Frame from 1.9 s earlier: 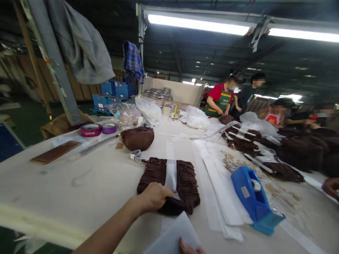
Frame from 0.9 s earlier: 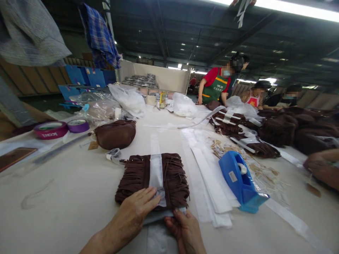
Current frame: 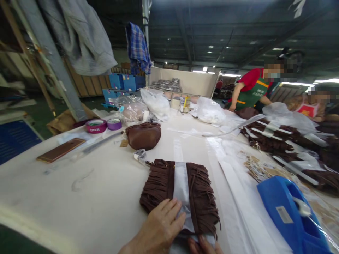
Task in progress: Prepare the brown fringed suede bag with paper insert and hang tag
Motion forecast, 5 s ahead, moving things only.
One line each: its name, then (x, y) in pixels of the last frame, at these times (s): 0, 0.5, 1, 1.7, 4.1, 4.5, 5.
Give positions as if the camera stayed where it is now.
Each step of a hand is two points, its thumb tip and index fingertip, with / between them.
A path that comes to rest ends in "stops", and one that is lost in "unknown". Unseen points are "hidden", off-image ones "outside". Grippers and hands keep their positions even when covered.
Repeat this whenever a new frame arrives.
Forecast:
brown fringed suede bag: (180, 196) (175, 195) (175, 191) stops
white paper wrapping strip: (181, 189) (181, 189) (181, 189) (179, 191) (181, 196) (179, 191) (180, 178)
left hand: (179, 229)/(186, 215) (170, 231)/(184, 217) (170, 227)/(183, 220) (172, 234)/(185, 219) (180, 235)/(189, 229) (180, 213)/(171, 191) (178, 203)/(185, 191)

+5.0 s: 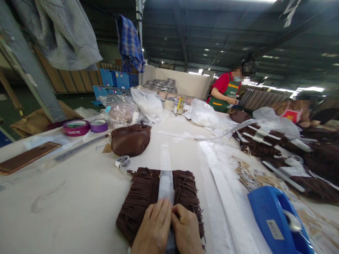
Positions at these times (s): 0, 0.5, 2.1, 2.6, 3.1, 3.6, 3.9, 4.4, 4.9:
white paper wrapping strip: (166, 192) (166, 188) hidden hidden (164, 190) (165, 184) (165, 185) (164, 190) (166, 190)
piece of clear tape: hidden hidden outside outside (230, 237) (164, 190) (165, 191) (165, 193) (168, 192)
right hand: (171, 212)/(167, 218) (172, 212)/(166, 216) outside outside (212, 242)/outside (166, 189)/(167, 193) (168, 190)/(168, 194) (165, 195)/(168, 191) (167, 195)/(171, 181)

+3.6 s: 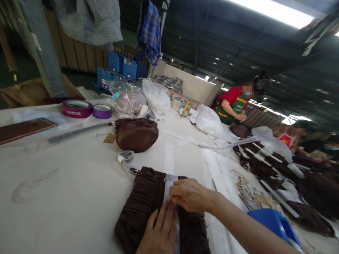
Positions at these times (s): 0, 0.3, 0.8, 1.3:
right hand: (173, 197)/(174, 202) (175, 198)/(174, 203) (171, 204)/(173, 198) (171, 202)/(176, 188)

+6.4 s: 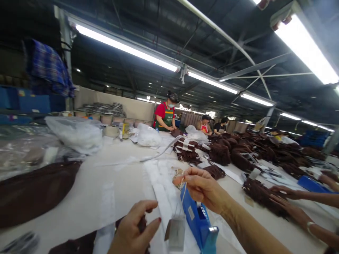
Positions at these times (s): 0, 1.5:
hang tag with string: (176, 231) outside
left hand: (164, 217)/(161, 203) (150, 244)/(163, 239)
right hand: (185, 177)/(187, 179) outside

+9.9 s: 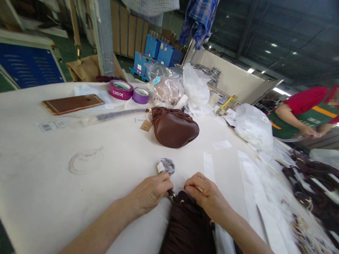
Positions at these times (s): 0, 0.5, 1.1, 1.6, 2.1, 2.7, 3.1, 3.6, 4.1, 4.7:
brown fringed suede bag: (193, 229) (194, 227) (193, 228) (193, 229) (193, 238) (199, 245) (198, 252) (199, 250) (200, 250) (202, 245)
hang tag with string: hidden hidden hidden hidden hidden hidden (163, 200) (163, 199) (162, 200) (167, 193)
left hand: (166, 194)/(169, 195) (166, 191)/(169, 193) (166, 188)/(169, 193) (166, 187)/(170, 192) (163, 196)/(167, 193) (160, 197)/(167, 200) (154, 202)/(155, 209) (155, 201)/(155, 208) (155, 201)/(155, 208) (164, 197)/(168, 198)
right hand: (187, 187)/(185, 194) (180, 184)/(182, 190) (177, 184)/(180, 190) (177, 187)/(177, 194) (174, 190)/(174, 197) (175, 190)/(173, 195) (176, 196)/(169, 195) (174, 199)/(168, 200) stops

